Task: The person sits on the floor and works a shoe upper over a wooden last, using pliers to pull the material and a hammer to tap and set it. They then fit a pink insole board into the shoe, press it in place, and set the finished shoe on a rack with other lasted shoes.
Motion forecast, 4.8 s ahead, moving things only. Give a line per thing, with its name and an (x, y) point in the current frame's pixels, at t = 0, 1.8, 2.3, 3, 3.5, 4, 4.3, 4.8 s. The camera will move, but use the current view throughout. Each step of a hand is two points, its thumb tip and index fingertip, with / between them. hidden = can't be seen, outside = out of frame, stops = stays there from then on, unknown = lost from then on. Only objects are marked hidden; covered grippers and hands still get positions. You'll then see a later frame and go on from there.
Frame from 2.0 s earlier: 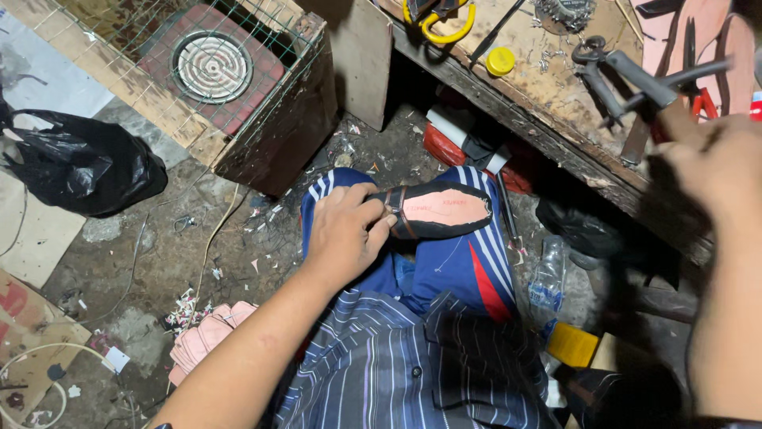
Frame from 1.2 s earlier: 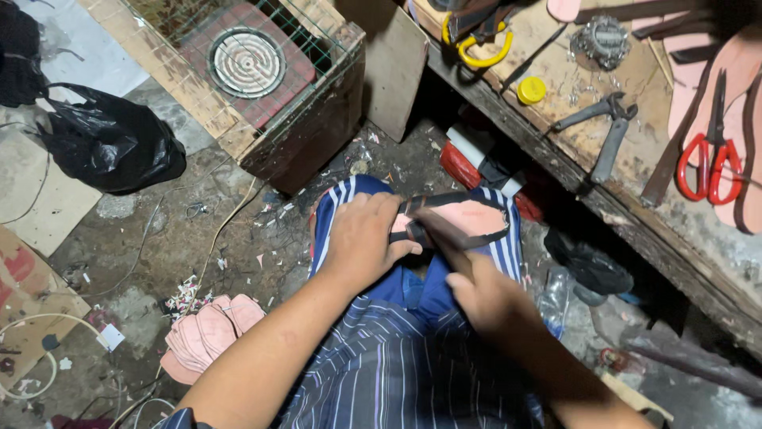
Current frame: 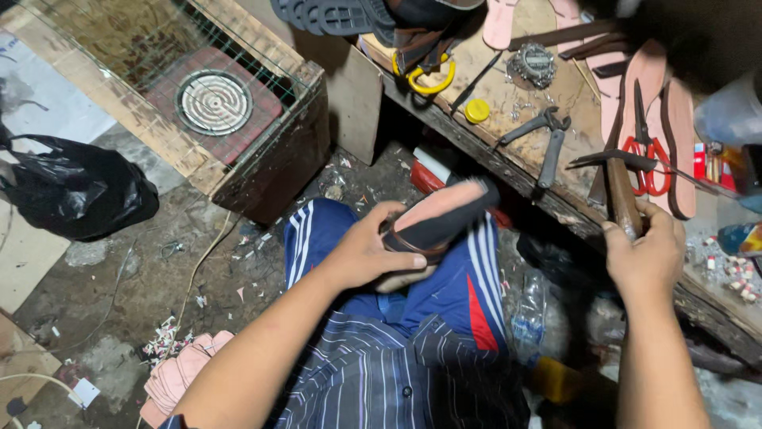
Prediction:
black shoe with brown straps on a last: (435, 224) outside stops
bare wooden shoe last: hidden hidden hidden outside (449, 231) (420, 252) (416, 246) (417, 244)
pink insole board with brown backing: (641, 107) (641, 107) (641, 107) (641, 107) (641, 107) (641, 107) (634, 85) (634, 82)
left hand: (422, 263)/(408, 208) (380, 182)/(360, 174) (378, 190)/(358, 177) (384, 227)/(367, 206) (409, 279)/(417, 220) (382, 277)/(387, 226) (377, 268)/(380, 222) (380, 266)/(382, 219)

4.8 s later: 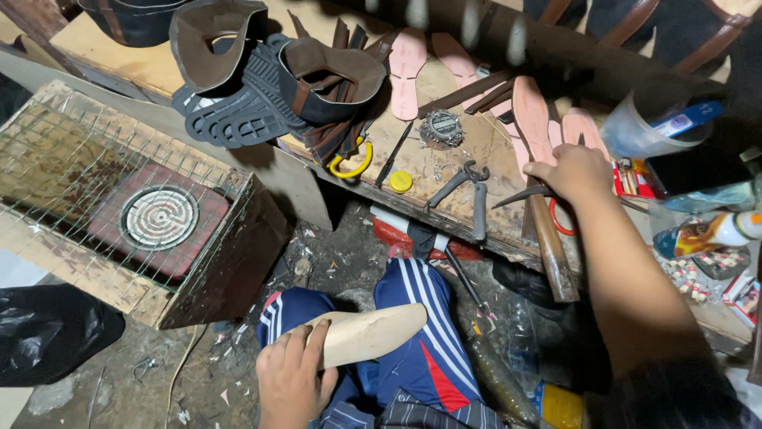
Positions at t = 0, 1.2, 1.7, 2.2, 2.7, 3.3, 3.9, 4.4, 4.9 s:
bare wooden shoe last: (364, 335) (343, 333) (346, 327) (349, 325) (348, 325) (348, 328) (277, 356) (270, 360) (308, 330)
pink insole board with brown backing: (583, 133) (583, 133) (583, 133) (600, 181) (624, 167) (565, 308) (319, 355) (306, 360) (311, 361)
pink insole board with brown backing: (533, 125) (498, 293) (506, 146) stops
left hand: (334, 366)/(322, 321) (309, 370)/(294, 326) (311, 368)/(295, 325) (314, 365)/(298, 323) (314, 364)/(296, 322) (313, 366)/(297, 322) (303, 380)/(288, 329) (293, 385)/(283, 329) (281, 353)/(285, 327)
right hand: (533, 166)/(557, 158) (464, 298)/(464, 277) (580, 206)/(593, 182) (584, 219)/(618, 212) (657, 181)/(667, 172) (595, 250)/(594, 229) (316, 376)/(292, 345) (310, 380)/(283, 350) (333, 355)/(315, 321)

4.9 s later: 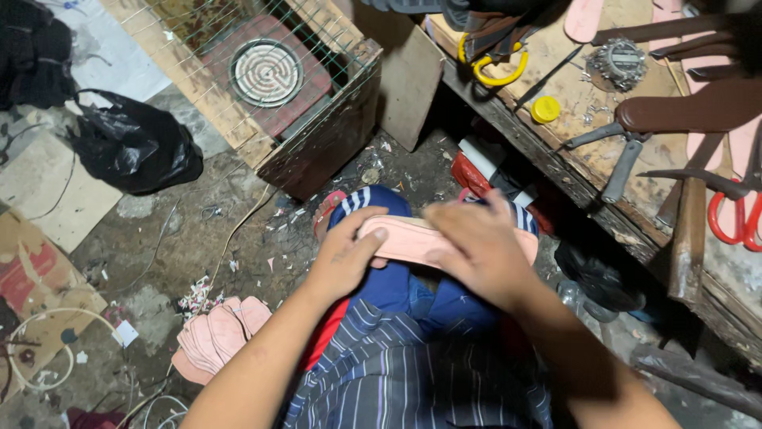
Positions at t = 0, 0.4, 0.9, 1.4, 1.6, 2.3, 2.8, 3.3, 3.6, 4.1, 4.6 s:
bare wooden shoe last: (411, 223) (420, 226) (412, 230) (444, 223) (444, 218) (412, 229) (438, 216) (448, 213) stops
pink insole board with brown backing: (443, 244) (429, 250) (422, 257) (449, 241) (456, 236) (451, 226) (449, 233) (458, 226) stops
left hand: (382, 233)/(387, 213) (351, 243)/(361, 221) (342, 251)/(348, 224) (390, 228)/(387, 212) (405, 220)/(400, 208) (401, 252)/(400, 203) (404, 257)/(408, 213) stops
right hand: (442, 252)/(437, 213) (518, 257)/(521, 240) (503, 267)/(511, 257) (525, 242)/(533, 228) (491, 253)/(506, 212) (424, 257)/(431, 212) (482, 205)/(475, 178) (572, 99)/(579, 91) (606, 86)/(606, 83) (611, 83)/(610, 81) (604, 74)/(604, 78)

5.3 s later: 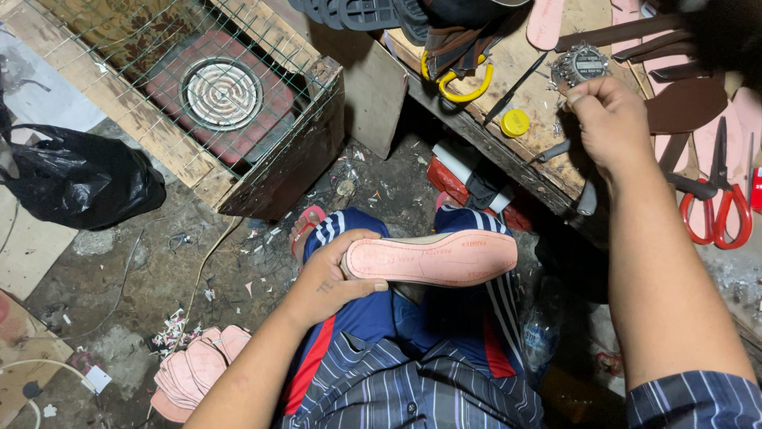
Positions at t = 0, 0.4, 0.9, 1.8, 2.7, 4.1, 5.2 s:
right hand: (573, 93)/(571, 95) (589, 81)/(589, 83) (565, 84)/(571, 51) (581, 46)/(581, 40) (535, 105)/(538, 94) (533, 100)/(536, 88) (526, 141)/(522, 130)

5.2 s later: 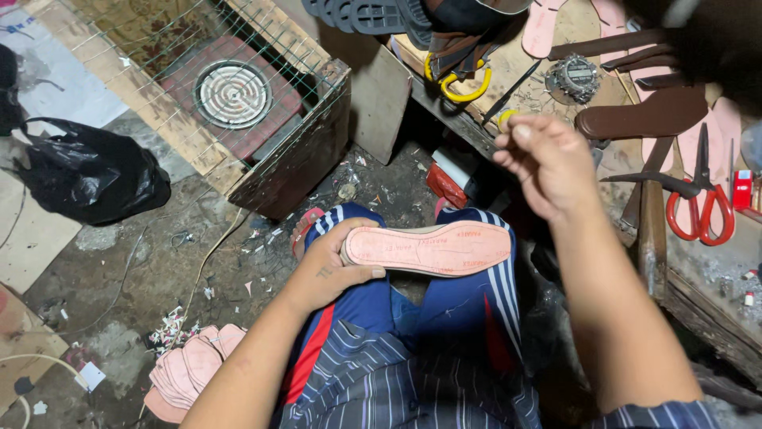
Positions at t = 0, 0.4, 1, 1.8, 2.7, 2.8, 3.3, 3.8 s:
wooden-handled cobbler's hammer: (651, 224) (651, 224) (651, 224) (651, 224) (651, 224) (651, 224) (651, 202) (614, 213)
bare wooden shoe last: (417, 235) (405, 259) (354, 255) (342, 252) (412, 251) (415, 249) (417, 254) (421, 256)
pink insole board with brown backing: (429, 248) (414, 256) (412, 251) (410, 250) (423, 249) stops
left hand: (378, 275)/(379, 229) (372, 281)/(371, 234) (368, 279)/(367, 232) (363, 275)/(362, 232) (364, 273)/(368, 229) (366, 272)/(370, 229) (371, 272)/(373, 227) (376, 271)/(376, 228)
right hand: (521, 131)/(518, 120) (463, 186)/(459, 177) (389, 232)/(386, 230) (344, 248)/(346, 243) (340, 252)/(342, 247) (341, 251)/(343, 245) (592, 223)/(633, 206) (576, 260)/(577, 256)

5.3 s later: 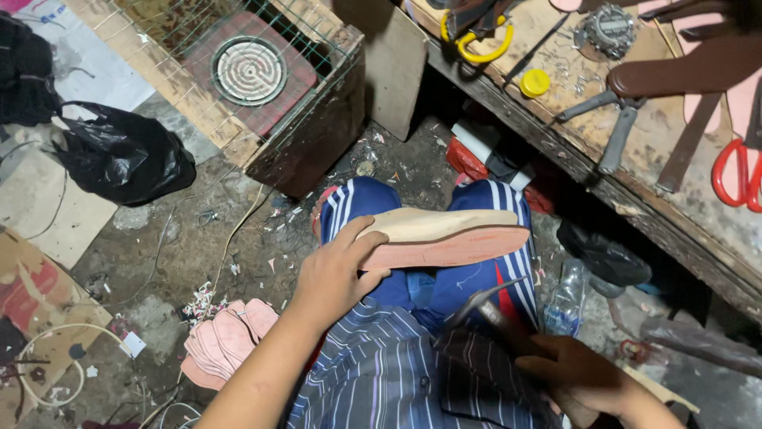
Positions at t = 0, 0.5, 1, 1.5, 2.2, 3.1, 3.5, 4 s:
bare wooden shoe last: (435, 224) (458, 213) (503, 224) (430, 270) (403, 296) (402, 289) (420, 292) (433, 222)
pink insole board with brown backing: (443, 249) (454, 227) (472, 179) (380, 194) (405, 217) (432, 208) (435, 234) (433, 221)
left hand: (386, 277)/(381, 237) (434, 239)/(442, 199) (519, 268)/(520, 219) (435, 263)/(433, 171) (417, 273)/(438, 218) (423, 246)/(421, 196) (435, 291)/(453, 255) (457, 261)/(473, 199)
right hand: (520, 361)/(524, 362) (529, 382)/(526, 369) (501, 341)/(533, 247) (450, 350)/(481, 279) (463, 286)/(469, 224) (448, 241)/(441, 204) (495, 248)/(485, 218) (508, 246)/(508, 229)

